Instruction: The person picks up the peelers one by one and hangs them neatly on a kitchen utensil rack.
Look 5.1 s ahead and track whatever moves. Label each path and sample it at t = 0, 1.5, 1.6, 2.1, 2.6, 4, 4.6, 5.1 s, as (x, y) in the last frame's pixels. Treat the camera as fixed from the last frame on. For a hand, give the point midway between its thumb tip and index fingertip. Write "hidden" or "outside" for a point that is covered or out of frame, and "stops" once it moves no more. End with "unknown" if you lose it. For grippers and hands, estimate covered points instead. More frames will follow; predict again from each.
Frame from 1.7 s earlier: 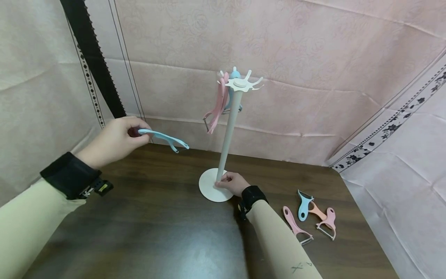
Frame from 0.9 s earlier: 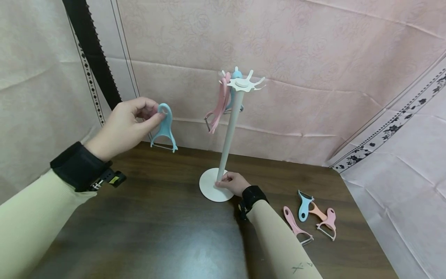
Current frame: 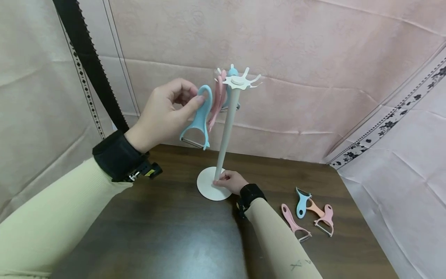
light blue peeler: (201, 118) (221, 113) stops
pink peeler: (292, 222) (292, 222) (292, 222) (292, 222) (292, 222) (292, 222) (287, 217) (285, 215)
left hand: (199, 99) (220, 93) (219, 95) (218, 98) (192, 108) (209, 182) (218, 183) (218, 181)
right hand: (215, 183) (215, 182) (215, 182) (215, 182) (215, 182) (266, 202) (288, 218) (286, 221)

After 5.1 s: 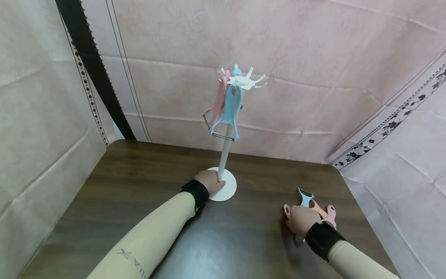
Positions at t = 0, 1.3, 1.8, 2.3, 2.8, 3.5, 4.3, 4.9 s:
pink peeler: (289, 215) (284, 194) (284, 138) (270, 92) (259, 77) (257, 77) (262, 77) (259, 92)
right hand: (289, 222) (286, 200) (282, 143) (270, 98) (257, 87) (261, 88) (259, 90) (254, 91)

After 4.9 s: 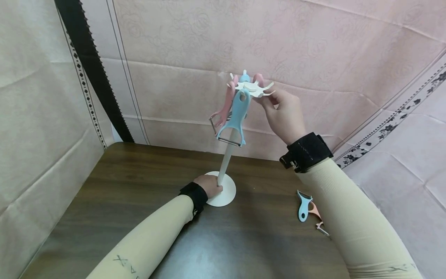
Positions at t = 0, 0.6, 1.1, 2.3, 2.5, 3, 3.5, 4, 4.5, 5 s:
pink peeler: (260, 95) (253, 102) stops
right hand: (255, 94) (251, 103) (251, 103) (269, 137) (276, 153) (297, 197) (302, 204) stops

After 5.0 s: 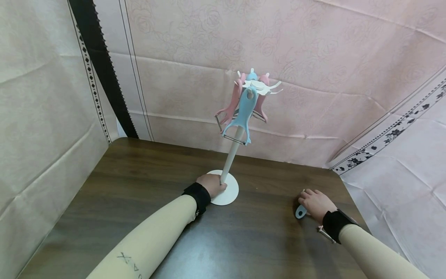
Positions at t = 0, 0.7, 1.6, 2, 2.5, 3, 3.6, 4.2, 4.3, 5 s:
light blue peeler: (302, 210) (301, 210) (294, 178) (301, 144) (299, 109) (295, 97) (288, 89) (285, 88) (284, 89) (276, 95)
right hand: (304, 206) (304, 207) (298, 185) (297, 150) (295, 117) (293, 103) (285, 96) (281, 96) (280, 97) (273, 103)

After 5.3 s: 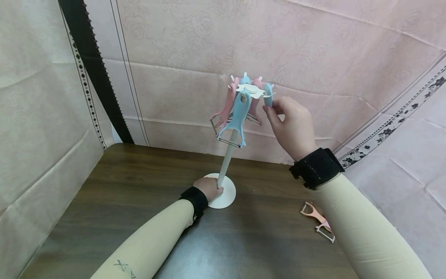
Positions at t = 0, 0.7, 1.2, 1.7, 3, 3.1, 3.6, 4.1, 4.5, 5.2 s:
light blue peeler: (268, 99) (269, 104) (266, 106) (260, 109) stops
pink peeler: (326, 225) (326, 225) (326, 225) (326, 225) (326, 225) (326, 225) (326, 219) (317, 205) (307, 190) (283, 194)
right hand: (264, 108) (265, 113) (264, 113) (273, 128) unknown

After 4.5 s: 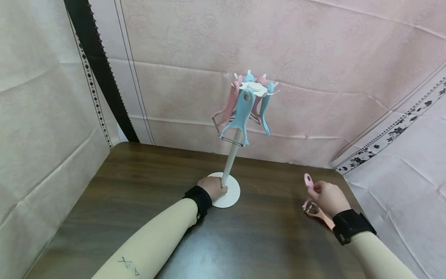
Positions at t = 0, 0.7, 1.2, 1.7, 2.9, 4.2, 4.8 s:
pink peeler: (311, 191) (287, 195) (291, 182) (294, 150) (288, 104) (280, 106) (270, 110)
right hand: (309, 191) (286, 194) (289, 183) (294, 155) (285, 111) (275, 116) (266, 122)

